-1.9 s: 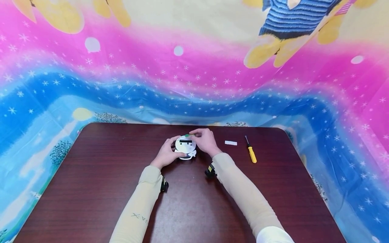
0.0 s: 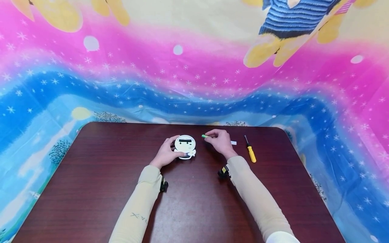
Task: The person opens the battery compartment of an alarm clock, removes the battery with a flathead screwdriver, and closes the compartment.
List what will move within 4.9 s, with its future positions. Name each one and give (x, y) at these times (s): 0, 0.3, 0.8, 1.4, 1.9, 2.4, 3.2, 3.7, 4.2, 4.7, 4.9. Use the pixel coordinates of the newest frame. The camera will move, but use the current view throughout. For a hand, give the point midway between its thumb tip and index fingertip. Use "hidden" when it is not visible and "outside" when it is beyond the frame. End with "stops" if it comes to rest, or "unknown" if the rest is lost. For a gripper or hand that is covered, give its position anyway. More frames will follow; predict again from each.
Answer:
green battery: (206, 137) (209, 140) (213, 142) (218, 145) (221, 148) (223, 151) stops
right hand: (207, 137) (210, 140) (215, 143) (220, 146) (223, 148) (225, 151) stops

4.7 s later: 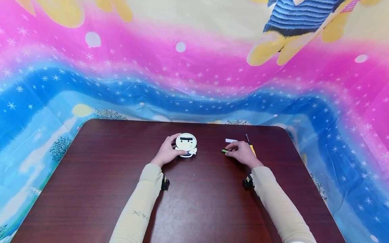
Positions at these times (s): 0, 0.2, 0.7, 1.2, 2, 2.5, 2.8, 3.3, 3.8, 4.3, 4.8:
white battery cover: (230, 140) (230, 140) (230, 140) (231, 141) (231, 141) (231, 141) (231, 142) (231, 143) (230, 143) (226, 141) (222, 140)
right hand: (228, 152) (228, 152) (231, 146) (236, 142) (236, 139) (234, 140) (233, 142) (234, 143) (234, 144) (230, 141) (226, 140)

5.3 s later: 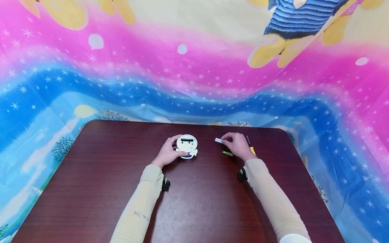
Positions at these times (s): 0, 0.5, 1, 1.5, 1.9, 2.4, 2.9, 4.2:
white battery cover: (219, 140) (213, 139) (202, 137) (196, 134) (193, 133) (189, 134) (186, 137) (186, 139)
right hand: (224, 141) (218, 140) (206, 137) (201, 134) (197, 133) (193, 134) (190, 136) (189, 138)

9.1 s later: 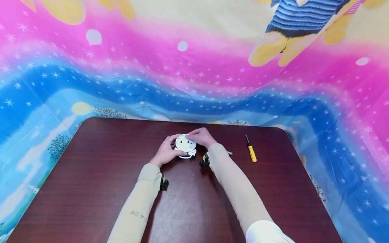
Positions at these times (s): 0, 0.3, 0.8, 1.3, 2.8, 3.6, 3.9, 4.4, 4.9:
right hand: (188, 137) (188, 136) (189, 136) (190, 138) (189, 135) (195, 140) stops

